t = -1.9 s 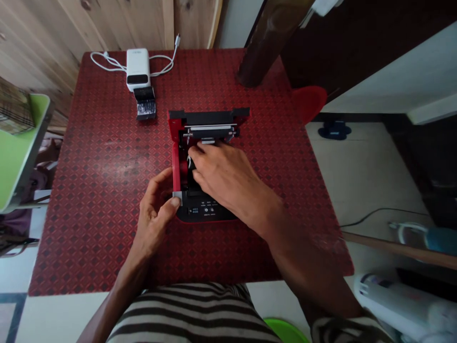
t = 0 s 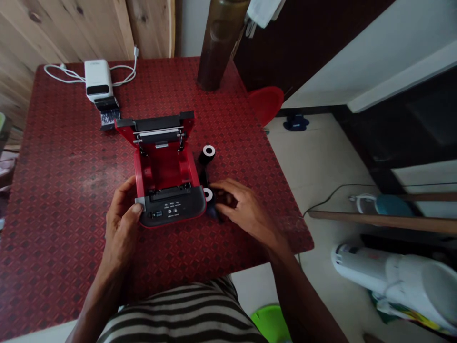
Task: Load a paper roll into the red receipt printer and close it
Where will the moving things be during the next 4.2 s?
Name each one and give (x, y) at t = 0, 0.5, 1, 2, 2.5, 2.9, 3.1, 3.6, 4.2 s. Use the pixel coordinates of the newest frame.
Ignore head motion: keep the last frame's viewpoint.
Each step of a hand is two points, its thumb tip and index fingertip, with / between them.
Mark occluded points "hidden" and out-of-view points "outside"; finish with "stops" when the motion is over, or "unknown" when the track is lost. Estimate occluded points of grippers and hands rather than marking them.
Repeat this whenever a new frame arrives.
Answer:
black paper roll with white end: (208, 195) (207, 196) (246, 212) (166, 175) (160, 176) (165, 180) stops
left hand: (141, 199)/(140, 178) (141, 199)/(140, 178) (142, 200)/(140, 178) (143, 200)/(141, 176) (143, 201)/(142, 178) (120, 134)/(126, 122) (113, 122)/(136, 127) (150, 184)/(143, 165) (146, 188)/(141, 169)
right hand: (218, 200)/(210, 187) (208, 200)/(202, 195) (231, 212)/(221, 195) (176, 170)/(167, 178) (163, 177)/(162, 193) (175, 201)/(164, 199) (177, 201)/(167, 200) (180, 203)/(167, 198) (178, 211)/(168, 188)

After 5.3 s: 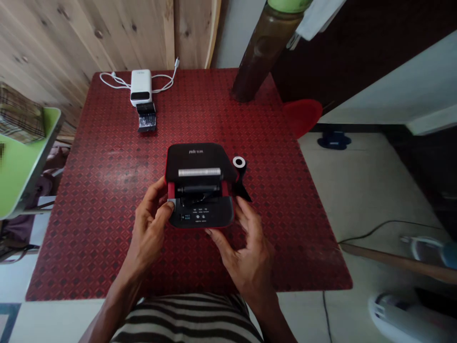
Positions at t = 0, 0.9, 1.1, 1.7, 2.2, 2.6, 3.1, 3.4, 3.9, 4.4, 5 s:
black paper roll with white end: (239, 166) (239, 166) (239, 166) (239, 166) (239, 166) (239, 166) (239, 166) (237, 166) (270, 188) (187, 179) (192, 183)
black paper roll with white end: (198, 190) (198, 190) (198, 190) (185, 181) (274, 213) (234, 211) (234, 213) (234, 213) (234, 213) hidden hidden
left hand: (173, 197)/(170, 175) (162, 205)/(165, 180) (160, 204)/(165, 180) (165, 205)/(165, 179) stops
right hand: (209, 224)/(235, 196) (215, 191)/(209, 171) (195, 182)/(189, 181) (187, 177)/(183, 182) (259, 219)/(259, 202) (234, 217)/(225, 205) (288, 191)/(277, 184) (233, 172)/(231, 158) (256, 196)/(250, 156) (198, 180)/(190, 183) (199, 179)/(181, 184)

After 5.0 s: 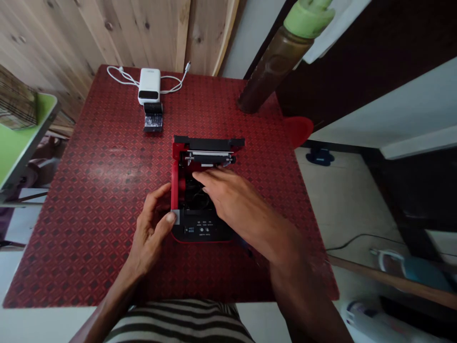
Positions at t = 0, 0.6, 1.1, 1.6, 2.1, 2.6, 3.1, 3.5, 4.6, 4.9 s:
black paper roll with white end: (200, 189) (199, 190) hidden hidden hidden hidden hidden (200, 192) (191, 184) (221, 186)
left hand: (174, 209)/(173, 185) (162, 185)/(161, 162) (183, 173)/(177, 176) (185, 195)/(177, 172) (181, 198)/(174, 173) (177, 211)/(175, 183) (178, 209)/(174, 181) (175, 211)/(172, 182) stops
right hand: (208, 185)/(188, 189) (208, 202)/(202, 214) (216, 215)/(205, 214) (218, 217)/(205, 217) (217, 223)/(210, 213) (214, 236)/(244, 212) (214, 235)/(244, 211) (222, 238)/(245, 208) (197, 185)/(187, 184) (221, 188)/(214, 182)

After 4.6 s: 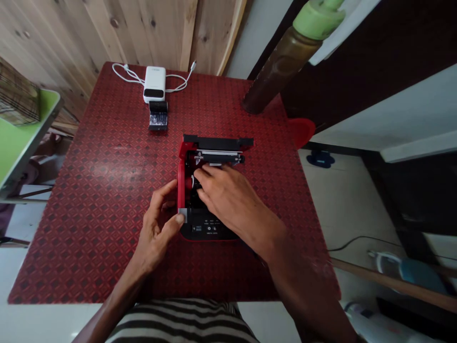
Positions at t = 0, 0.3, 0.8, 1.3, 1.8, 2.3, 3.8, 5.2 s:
black paper roll with white end: (198, 183) (232, 186) (242, 167) (237, 173) stops
black paper roll with white end: hidden hidden (244, 221) (244, 221) (242, 218) (213, 196) (208, 189) hidden
left hand: (184, 211)/(180, 181) (183, 210)/(179, 181) (182, 210)/(179, 180) (180, 210)/(178, 180) (180, 209)/(177, 181) (184, 210)/(180, 182) (177, 139)/(187, 138) (181, 213)/(178, 183)
right hand: (203, 184)/(193, 183) (230, 187)/(223, 181) (230, 167)/(241, 166) (239, 185)/(238, 170) (238, 222)/(227, 213) (221, 198)/(210, 195) (221, 206)/(210, 212) (237, 231)/(251, 210)

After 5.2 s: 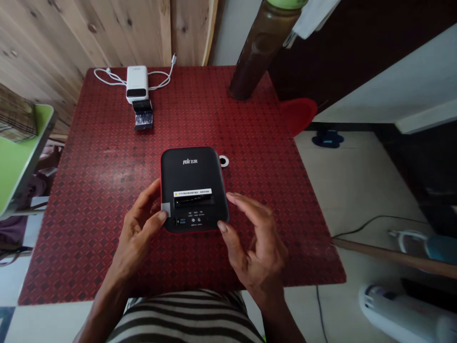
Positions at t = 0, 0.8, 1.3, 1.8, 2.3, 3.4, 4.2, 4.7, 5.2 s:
black paper roll with white end: (224, 162) (224, 162) (224, 162) (224, 162) (224, 162) (224, 162) (224, 162) (240, 163) (242, 179)
black paper roll with white end: hidden hidden (190, 188) (187, 182) (186, 179) (237, 206) (234, 209) stops
right hand: (220, 222)/(227, 199) (210, 225)/(220, 202) (217, 229)/(227, 198) (188, 181)/(186, 188) (191, 172)/(181, 172) (235, 212)/(230, 201) (247, 184)/(241, 175) (232, 169)/(234, 160) (231, 195)/(228, 176)

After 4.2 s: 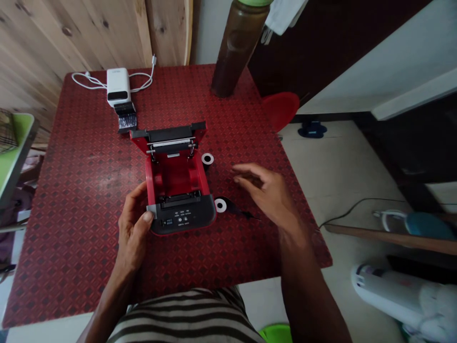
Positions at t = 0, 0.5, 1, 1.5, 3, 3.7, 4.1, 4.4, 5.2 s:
black paper roll with white end: (207, 162) (224, 159) (219, 176) (179, 176) (173, 180) (176, 187) hidden hidden hidden
left hand: (150, 208)/(150, 183) (151, 209)/(150, 183) (151, 208)/(150, 183) (152, 209)/(150, 183) (151, 209)/(151, 184) (132, 149)/(150, 155) (155, 189)/(142, 160) (156, 189)/(148, 162) (154, 205)/(151, 181)
right hand: (233, 180)/(227, 171) (217, 167)/(218, 158) (211, 192)/(208, 174) (183, 181)/(176, 178) (178, 185)/(182, 200) (191, 208)/(178, 214) (193, 205)/(181, 209) (190, 205)/(178, 209) (209, 216)/(213, 190)

